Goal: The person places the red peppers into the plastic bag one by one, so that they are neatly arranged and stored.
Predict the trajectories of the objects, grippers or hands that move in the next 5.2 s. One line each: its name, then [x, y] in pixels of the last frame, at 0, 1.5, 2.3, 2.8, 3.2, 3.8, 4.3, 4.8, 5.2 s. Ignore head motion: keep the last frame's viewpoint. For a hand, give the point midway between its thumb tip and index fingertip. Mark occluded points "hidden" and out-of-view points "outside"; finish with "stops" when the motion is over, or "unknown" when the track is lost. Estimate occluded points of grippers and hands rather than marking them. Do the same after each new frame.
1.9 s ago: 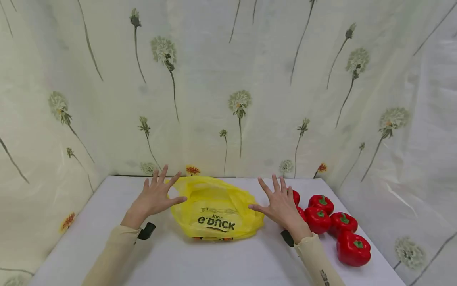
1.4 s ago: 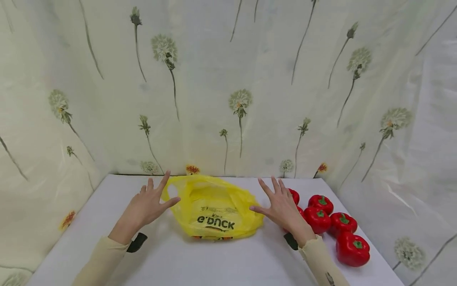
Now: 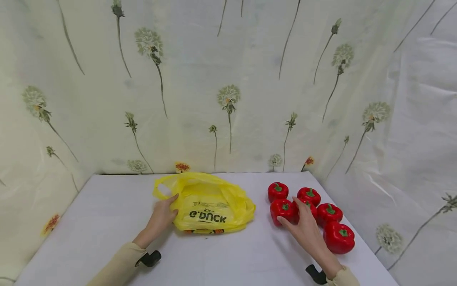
red bell pepper: [283, 212] [275, 209] [265, 216] [265, 214] [270, 211] [270, 209] [264, 204] [253, 197] [241, 192]
right hand: [292, 206] [285, 208] [269, 209] [272, 209] [277, 207] [277, 204] [275, 199] [261, 194] [250, 190]

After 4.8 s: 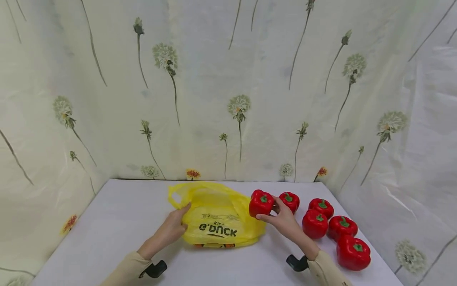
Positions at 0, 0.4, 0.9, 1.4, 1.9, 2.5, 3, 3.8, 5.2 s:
red bell pepper: [262, 204] [250, 199] [223, 198] [212, 200] [202, 200] stops
right hand: [271, 202] [259, 198] [233, 196] [221, 197] [212, 196] [210, 198] [220, 202] [242, 210] [257, 199]

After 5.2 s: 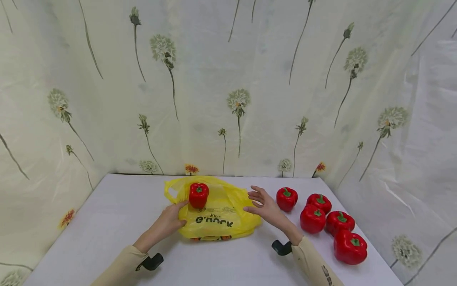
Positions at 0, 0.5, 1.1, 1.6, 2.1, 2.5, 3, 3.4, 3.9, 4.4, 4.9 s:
red bell pepper: [286, 199] [286, 199] [286, 199] [286, 199] [287, 198] [286, 199] [286, 201] [283, 201] [282, 196] [281, 194] [276, 189]
right hand: [255, 195] [265, 188] [289, 181] [294, 184] [292, 189] [294, 192] [294, 196] [291, 197] [292, 190] [289, 189] [285, 184]

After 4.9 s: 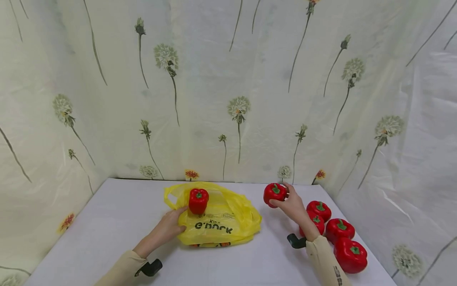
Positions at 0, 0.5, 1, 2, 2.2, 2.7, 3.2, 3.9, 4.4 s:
red bell pepper: [275, 195] [274, 193] [274, 192] [261, 191] [256, 191] [238, 196] [226, 202] [219, 205] [218, 203]
right hand: [284, 190] [283, 188] [283, 187] [270, 188] [265, 188] [247, 193] [235, 199] [229, 201] [228, 199]

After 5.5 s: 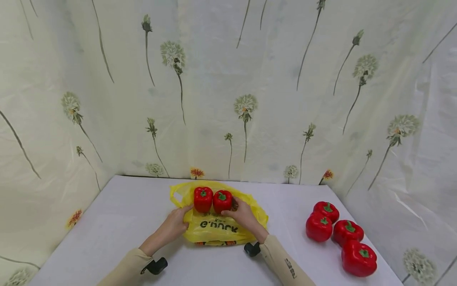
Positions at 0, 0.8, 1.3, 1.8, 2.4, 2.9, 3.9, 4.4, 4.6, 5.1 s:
right hand: [234, 201] [248, 195] [251, 197] [254, 201] [257, 218] [260, 226] [288, 228] [317, 232] [329, 232] [343, 230]

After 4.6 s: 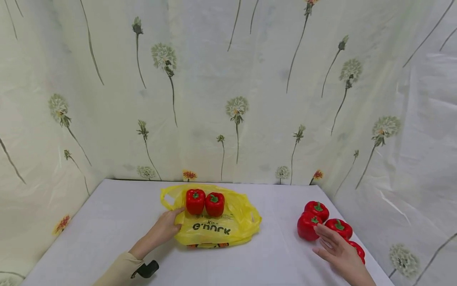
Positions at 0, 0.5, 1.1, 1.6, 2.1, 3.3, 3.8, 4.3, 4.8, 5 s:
red bell pepper: [355, 253] [355, 253] [355, 253] [355, 253] [355, 253] hidden hidden [344, 254] [338, 253] [336, 251]
right hand: [319, 230] [333, 228] [354, 227] [361, 230] [357, 238] unknown

